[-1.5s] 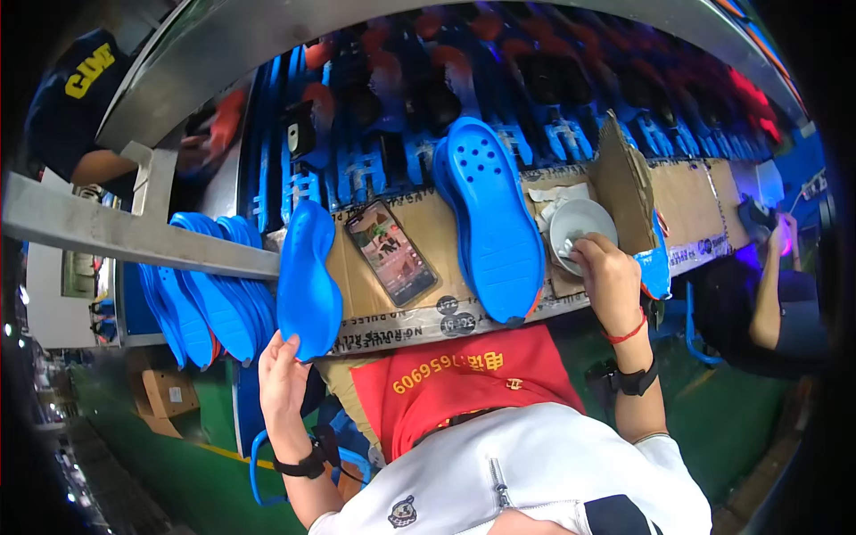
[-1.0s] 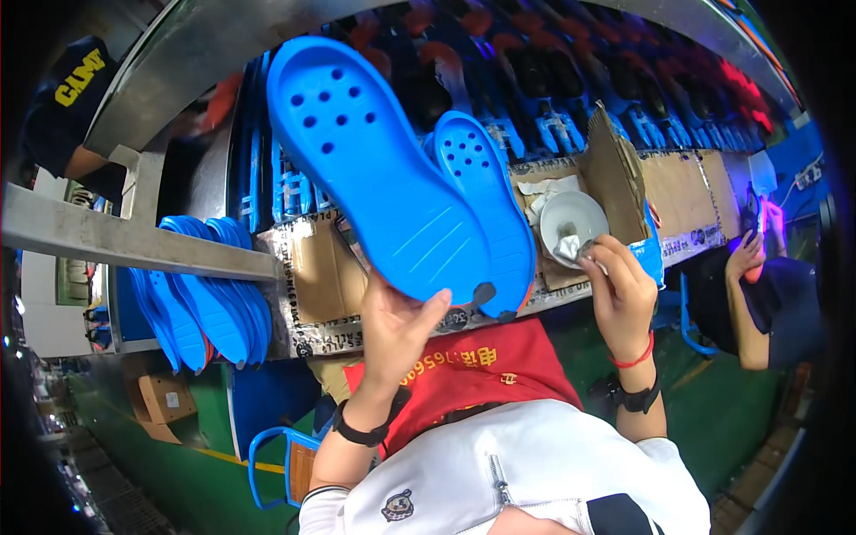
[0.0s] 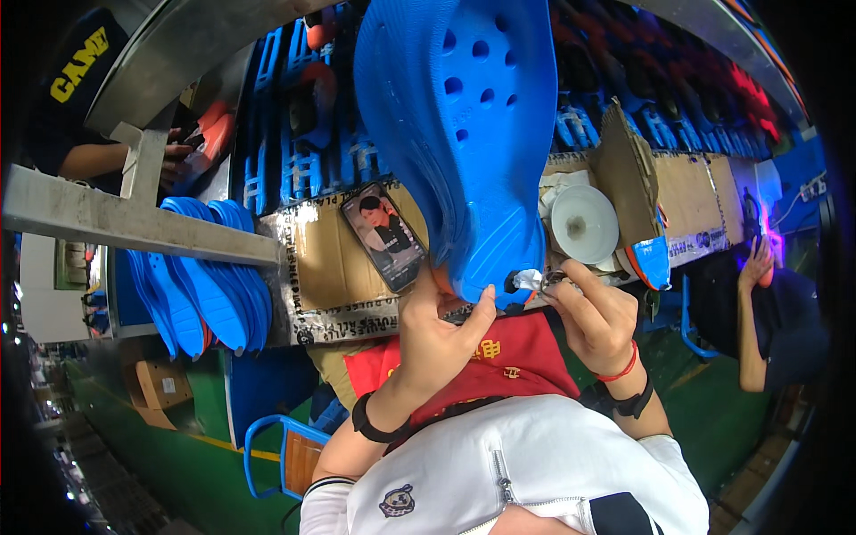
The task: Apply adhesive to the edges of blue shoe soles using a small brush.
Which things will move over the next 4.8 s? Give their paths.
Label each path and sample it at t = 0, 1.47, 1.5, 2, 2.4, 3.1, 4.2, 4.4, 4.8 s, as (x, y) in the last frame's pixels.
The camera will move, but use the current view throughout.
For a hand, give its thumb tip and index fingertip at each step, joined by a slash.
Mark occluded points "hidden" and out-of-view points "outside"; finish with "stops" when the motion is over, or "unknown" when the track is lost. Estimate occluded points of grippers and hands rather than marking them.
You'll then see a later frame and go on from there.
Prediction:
small brush with white wad tip: (534, 281) (592, 280) (616, 279) (592, 239) (568, 229) (576, 259) (543, 290) (548, 291) (540, 298)
blue shoe sole: (471, 154) (481, 111) (480, 92) hidden hidden hidden hidden hidden hidden
blue shoe sole: (503, 208) (503, 208) (503, 208) (503, 208) (503, 208) (468, 151) (500, 156) (502, 155) (505, 148)
left hand: (491, 290)/(466, 262) (518, 273)/(464, 205) (523, 268)/(457, 190) (573, 164)/(530, 63) (485, 277)/(453, 244) (490, 277)/(462, 221) (504, 289)/(472, 227) stops
right hand: (551, 298)/(558, 285) (601, 301)/(617, 294) (618, 296)/(636, 290) (603, 259)/(612, 253) (577, 237)/(582, 229) (591, 275)/(599, 266) (568, 311)/(565, 299) (572, 307)/(570, 299) (557, 314)/(563, 305)

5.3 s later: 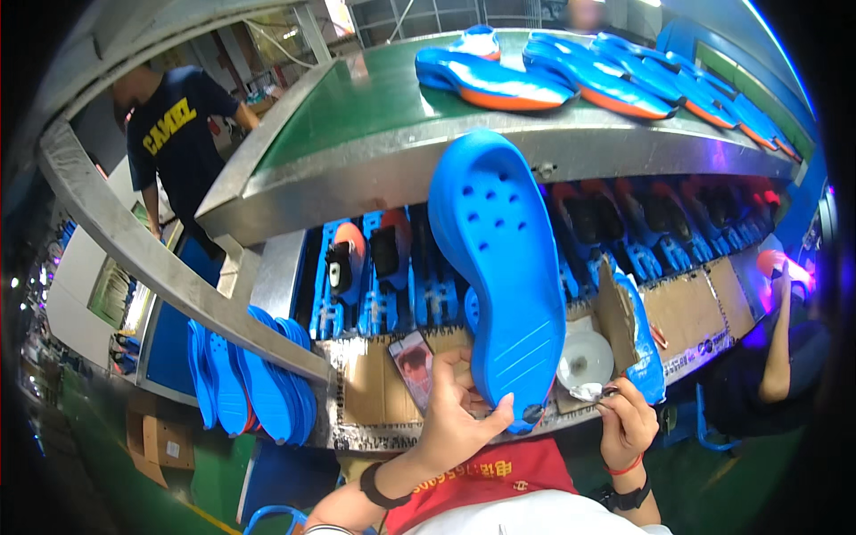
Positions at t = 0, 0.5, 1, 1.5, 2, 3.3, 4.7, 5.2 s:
small brush with white wad tip: (594, 392) (587, 382) (558, 392) (548, 400) (539, 396) (574, 358) (530, 403) (539, 396)
blue shoe sole: (506, 278) (498, 70) hidden hidden hidden hidden hidden hidden
blue shoe sole: hidden hidden (270, 378) (271, 378) (272, 447) (341, 374) (470, 303) (485, 310)
blue shoe sole: hidden hidden hidden hidden (291, 436) (352, 376) stops
blue shoe sole: hidden hidden hidden hidden (306, 428) hidden (389, 361) (389, 361)
left hand: (511, 399)/(471, 349) (465, 102)/(484, 98) (264, 445)/(270, 446) (281, 416)/(288, 413) (324, 502)/(318, 481) (322, 418)/(317, 421) (497, 402)/(475, 383) (501, 406)/(480, 384)
right hand: (596, 405)/(606, 400) (594, 397)/(599, 391) (573, 399)/(575, 395) (563, 410)/(566, 403) (553, 404)/(556, 397) (581, 365)/(586, 359) (542, 415)/(550, 404) (551, 409)/(559, 398)

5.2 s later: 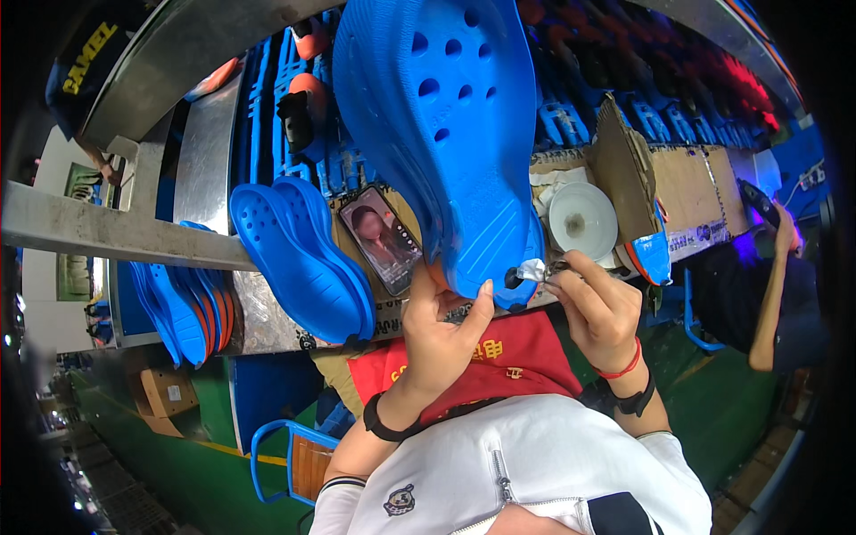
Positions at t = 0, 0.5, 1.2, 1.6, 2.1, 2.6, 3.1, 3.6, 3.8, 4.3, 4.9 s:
small brush with white wad tip: (538, 270) (528, 283) (614, 241) (591, 243) (570, 224) (569, 231) (530, 272) (519, 274) (528, 271) (533, 275) (535, 267)
blue shoe sole: (457, 154) (448, 151) (456, 78) hidden hidden hidden hidden hidden hidden hidden hidden
blue shoe sole: (296, 265) (296, 265) (296, 265) (296, 265) (300, 265) (313, 238) (393, 148) (417, 150) (425, 151) (442, 151) (453, 143)
left hand: (490, 285)/(460, 257) (488, 284)/(457, 255) (502, 268)/(422, 188) unknown
right hand: (553, 288)/(564, 275) (546, 299)/(555, 287) (626, 260)/(637, 255) (604, 263)/(614, 256) (583, 233)/(589, 225) (579, 235)/(583, 230) (550, 284)/(559, 275) (537, 292)/(548, 279) (545, 289)/(557, 276) (551, 292)/(562, 281) (557, 285)/(561, 275)

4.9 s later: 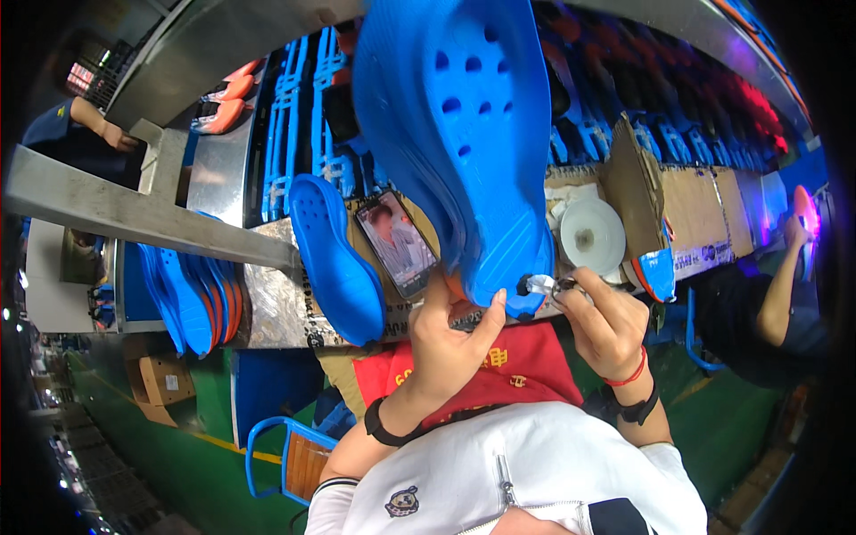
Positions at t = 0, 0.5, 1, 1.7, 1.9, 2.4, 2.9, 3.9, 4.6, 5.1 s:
small brush with white wad tip: (546, 285) (637, 286) (583, 242) (572, 245) (571, 246) (582, 247) (581, 241) (583, 245) (533, 292) (540, 288)
blue shoe sole: (337, 259) (337, 259) (337, 259) (337, 259) (337, 259) (318, 273) (304, 283) (375, 225) (440, 168) (448, 167)
left hand: (500, 296)/(471, 269) outside (496, 344)/(491, 320) (318, 313)/(310, 312) (310, 313)/(303, 311) (293, 310)/(313, 303) (288, 318)/(313, 330) (417, 326)/(381, 258) (491, 296)/(460, 261) (495, 297)/(462, 268)
right hand: (565, 303)/(569, 294) (645, 302)/(658, 301) (593, 254)/(598, 246) (580, 252)/(583, 248) (581, 253)/(586, 249) (592, 257)/(598, 250) (589, 248)/(595, 244) (594, 251)/(600, 246) (550, 306)/(559, 296) (556, 304)/(565, 294)

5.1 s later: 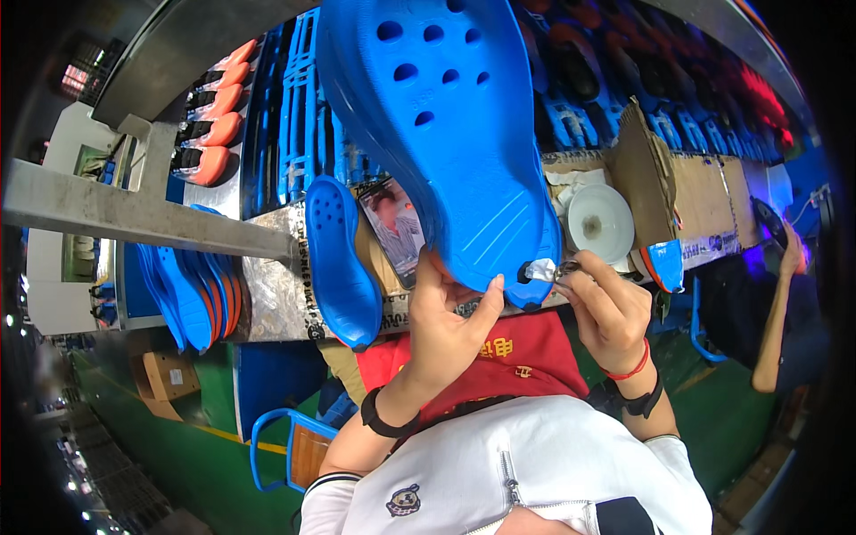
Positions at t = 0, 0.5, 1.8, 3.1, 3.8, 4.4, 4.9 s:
small brush with white wad tip: (547, 270) (559, 270) (605, 227) (545, 285) (553, 278) (549, 279) (652, 276)
blue shoe sole: (535, 206) (535, 206) (535, 206) (483, 141) (514, 147) (528, 128) hidden
left hand: (500, 280)/(465, 248) (501, 281)/(468, 252) (476, 123)/(437, 22) (506, 277)/(469, 215) (512, 285)/(482, 231) (520, 280)/(483, 218) outside
right hand: (564, 287)/(574, 276) (575, 288)/(586, 276) (617, 242)/(624, 233) (562, 298)/(572, 291) (566, 298)/(574, 286) (569, 295)/(577, 285) (660, 295)/(671, 294)

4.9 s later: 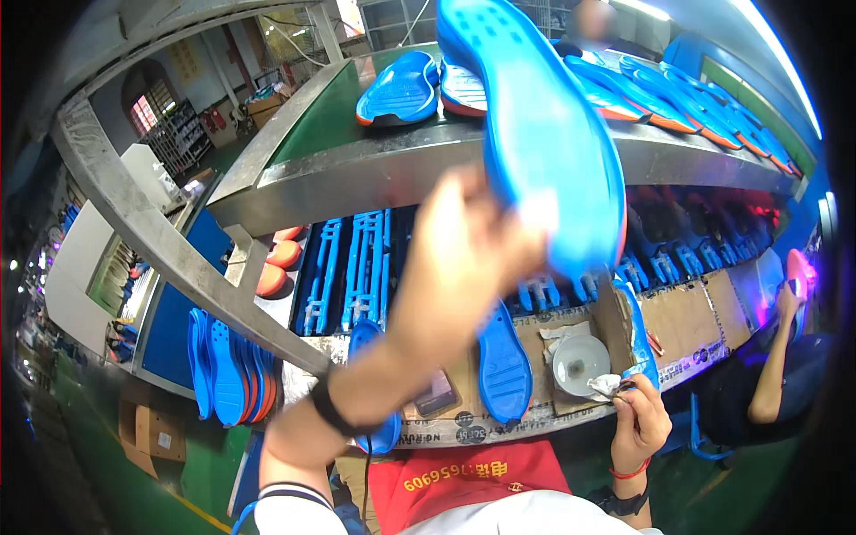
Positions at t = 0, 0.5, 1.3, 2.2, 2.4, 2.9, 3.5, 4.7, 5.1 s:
small brush with white wad tip: (609, 385) (564, 358) (567, 362) (518, 400) (520, 398) (537, 395) (525, 396) (520, 401) (507, 422)
blue shoe sole: (504, 364) (504, 364) (494, 341) (461, 313) (457, 314) (452, 322) (452, 282) hidden hidden
left hand: (545, 220)/(522, 179) (492, 395)/(479, 371) (481, 388)/(478, 367) (488, 394)/(458, 355) (488, 394)/(458, 355) (493, 400)/(464, 359) (493, 395)/(465, 357) (248, 417)/(236, 416) (212, 406)/(230, 406)
right hand: (618, 398)/(626, 394) (575, 366)/(578, 360) (574, 363)/(576, 360) (532, 412)/(538, 402) (535, 409)/(541, 399) (549, 407)/(556, 398) (540, 411)/(545, 403) (533, 412)/(538, 407) (522, 430)/(526, 425)

